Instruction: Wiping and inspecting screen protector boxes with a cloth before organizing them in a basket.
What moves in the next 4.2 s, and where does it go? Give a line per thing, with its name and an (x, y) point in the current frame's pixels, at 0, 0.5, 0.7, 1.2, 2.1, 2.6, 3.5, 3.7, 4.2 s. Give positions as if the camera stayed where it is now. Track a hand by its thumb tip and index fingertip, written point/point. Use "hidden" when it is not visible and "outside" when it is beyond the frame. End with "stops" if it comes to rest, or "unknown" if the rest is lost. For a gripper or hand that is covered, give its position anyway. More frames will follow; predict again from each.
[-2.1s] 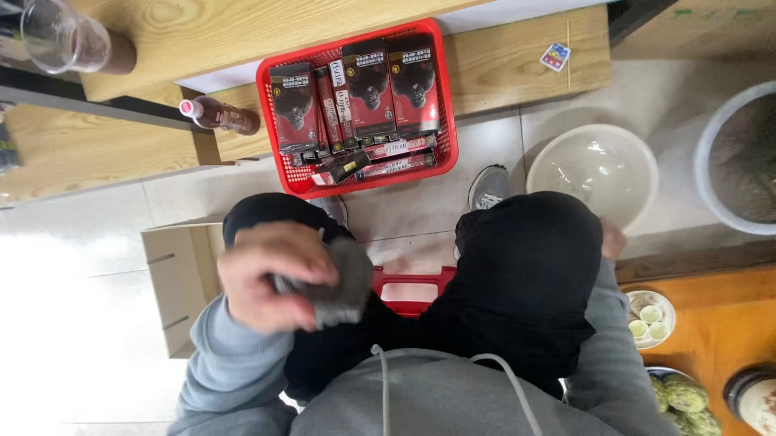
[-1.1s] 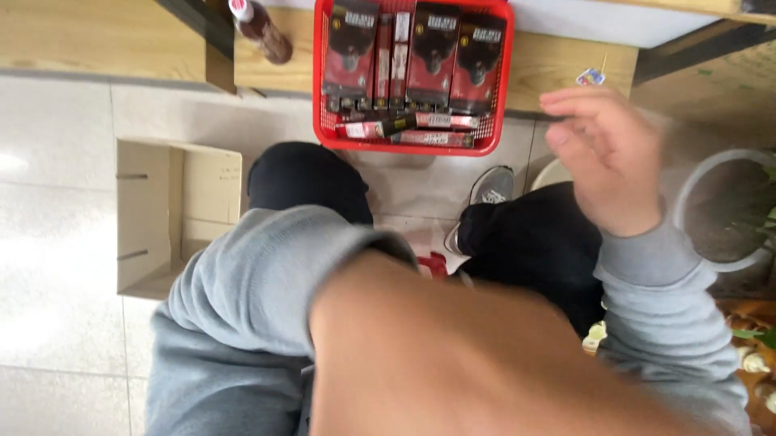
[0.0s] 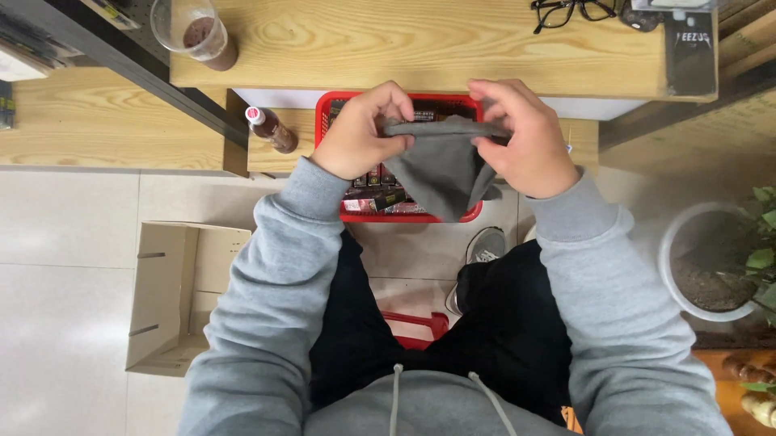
gray cleaning cloth: (441, 161) (440, 157) (434, 134) (411, 122) (432, 67) (440, 81) (439, 85) (435, 83) (442, 75)
left hand: (412, 138)/(408, 121) (417, 144)/(385, 159) (441, 135)/(433, 101) (405, 109)/(392, 66) (362, 57)/(349, 5) (367, 81)/(364, 23) (355, 55)/(355, 50) (354, 57)/(355, 42) (353, 43)/(350, 40)
right hand: (478, 139)/(469, 89) (497, 109)/(493, 96) (505, 81)/(511, 53) (461, 96)/(403, 112) (535, 70)/(546, 41) (555, 63)/(573, 36) (532, 81)/(542, 58) (531, 74)/(540, 54) (550, 64)/(550, 59)

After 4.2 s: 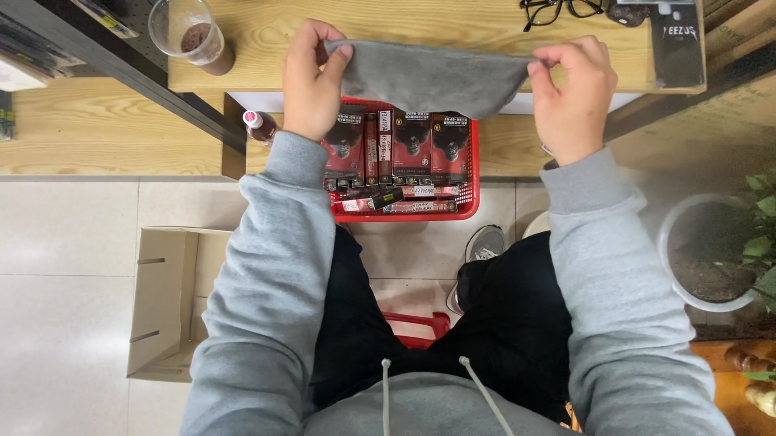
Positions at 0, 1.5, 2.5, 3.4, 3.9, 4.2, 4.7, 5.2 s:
gray cleaning cloth: (433, 75) (434, 53) (439, 68) (454, 69) (441, 75) (432, 76) (425, 49) (426, 41)
left hand: (345, 47)/(342, 44) (360, 68)/(362, 63) (349, 38)/(349, 41) (356, 41)/(357, 43) (351, 39)/(348, 48) (351, 41)/(349, 44) (351, 14)/(351, 9) (403, 44)/(396, 5)
right hand: (537, 61)/(536, 56) (516, 70)/(512, 62) (533, 51)/(534, 44) (545, 49)/(545, 48) (540, 59)/(536, 58) (518, 51)/(515, 48) (502, 11)/outside (403, 40)/(403, 12)

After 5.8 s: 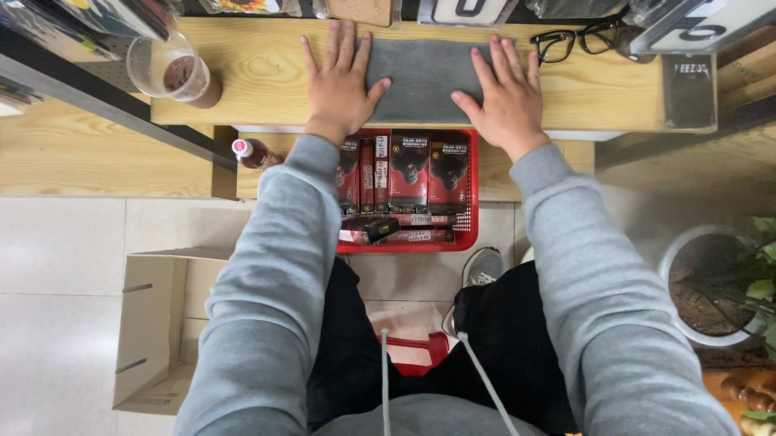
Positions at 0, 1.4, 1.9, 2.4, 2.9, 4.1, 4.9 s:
gray cleaning cloth: (427, 80) (437, 106) (434, 85) (435, 82) (429, 80) (442, 150) (437, 179)
left hand: (391, 77)/(369, 31) (353, 112)/(363, 103) (360, 58)/(359, 62) (407, 71)/(408, 43) (399, 80)/(375, 31) (335, 95)/(334, 98) (451, 193)/(444, 180)
right hand: (453, 92)/(475, 48) (513, 117)/(507, 103) (511, 61)/(516, 57) (413, 82)/(411, 49) (458, 84)/(470, 44) (558, 124)/(561, 124) (449, 190)/(457, 178)

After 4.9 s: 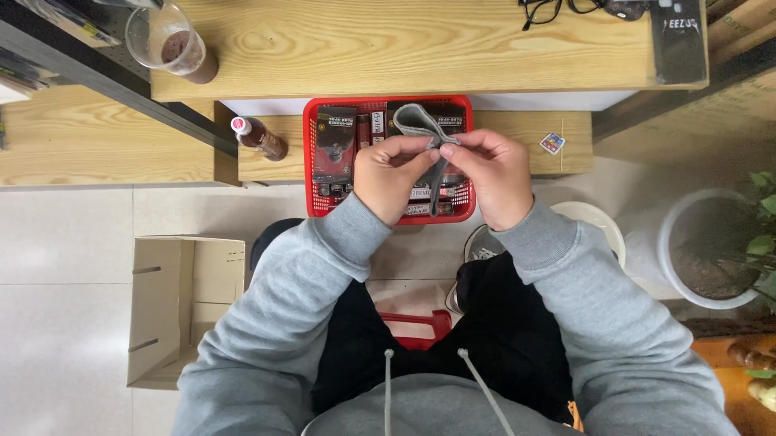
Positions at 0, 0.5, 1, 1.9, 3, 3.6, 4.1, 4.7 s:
gray cleaning cloth: (428, 139) (423, 141) (428, 142) (403, 159) (423, 140) (440, 169) (419, 126) (420, 66)
left hand: (443, 151)/(435, 140) (440, 145)/(429, 136) (444, 155)/(433, 141) (390, 162)/(394, 150) (386, 129)/(379, 112) (447, 181)/(440, 163) (393, 99)/(388, 109) (389, 32)/(394, 41)
right hand: (440, 150)/(448, 139) (434, 151)/(440, 139) (440, 151)/(445, 142) (431, 176)/(435, 143) (468, 132)/(474, 119) (446, 160)/(452, 127) (471, 122)/(472, 123) (454, 60)/(471, 20)

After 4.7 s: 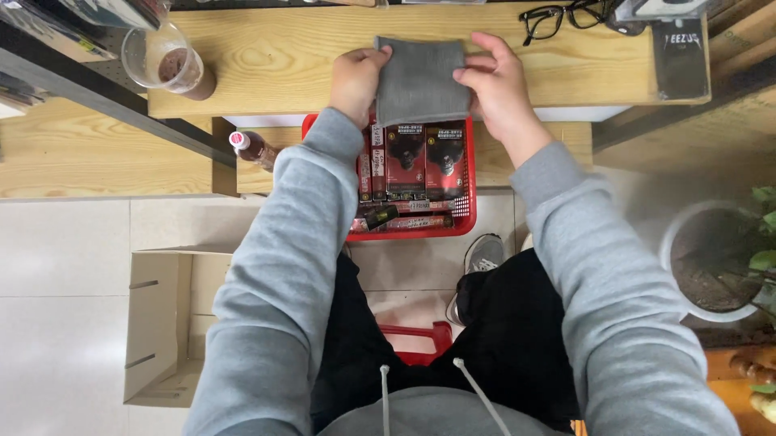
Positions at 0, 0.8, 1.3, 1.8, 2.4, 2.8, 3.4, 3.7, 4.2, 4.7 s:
gray cleaning cloth: (421, 81) (416, 61) (412, 69) (412, 80) (464, 164) (452, 177) (432, 132) (466, 138) (491, 135) (457, 154)
red and black screen protector box: (373, 218) (373, 218) (373, 218) (373, 218) (373, 218) (373, 218) (373, 218) (373, 218) (370, 208) (397, 142)
left hand: (389, 47)/(395, 56) (415, 63)/(410, 27) (395, 59)/(376, 16) (388, 121)/(386, 77) (458, 173)/(451, 144) (452, 166)/(448, 168) (446, 178)/(443, 160) (398, 195)/(391, 168) (374, 207)/(372, 188) (378, 110)/(371, 78)
right hand: (455, 76)/(472, 36) (411, 61)/(415, 29) (433, 84)/(453, 28) (425, 108)/(414, 96) (456, 149)/(452, 139) (451, 158)/(448, 129) (441, 116)/(442, 152) (504, 99)/(471, 95) (527, 96)/(503, 91) (467, 133)/(449, 123)

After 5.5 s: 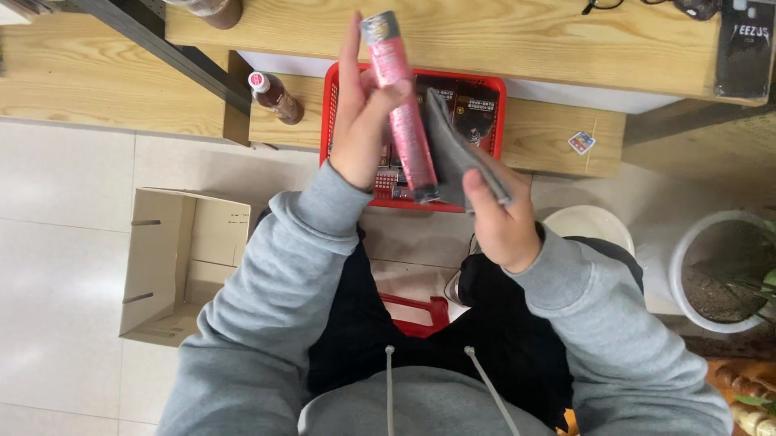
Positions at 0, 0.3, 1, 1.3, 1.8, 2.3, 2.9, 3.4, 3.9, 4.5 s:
gray cleaning cloth: (457, 157) (500, 131) (472, 151) (407, 193) (444, 169) (486, 120) (402, 206) (458, 154) (402, 209) (514, 152)
red and black screen protector box: (401, 109) (380, 122) (428, 183) (398, 127) (452, 137) (463, 170) (415, 131) (455, 176) (405, 119) (495, 184)
left hand: (403, 90)/(354, 17) (321, 85)/(378, 33) (437, 169)/(485, 104) (318, 91)/(415, 72) (387, 97)/(456, 97) (437, 139)/(476, 124) (327, 74)/(387, 57) (446, 139)/(474, 146) (311, 66)/(361, 42) (457, 258)/(487, 163)
right hand: (470, 175)/(456, 139) (545, 152)/(512, 152) (431, 247)/(456, 174) (377, 270)/(359, 216) (409, 238)/(406, 171) (445, 193)/(460, 103) (375, 276)/(350, 225) (443, 211)/(468, 127) (372, 275)/(358, 221) (544, 206)/(509, 126)

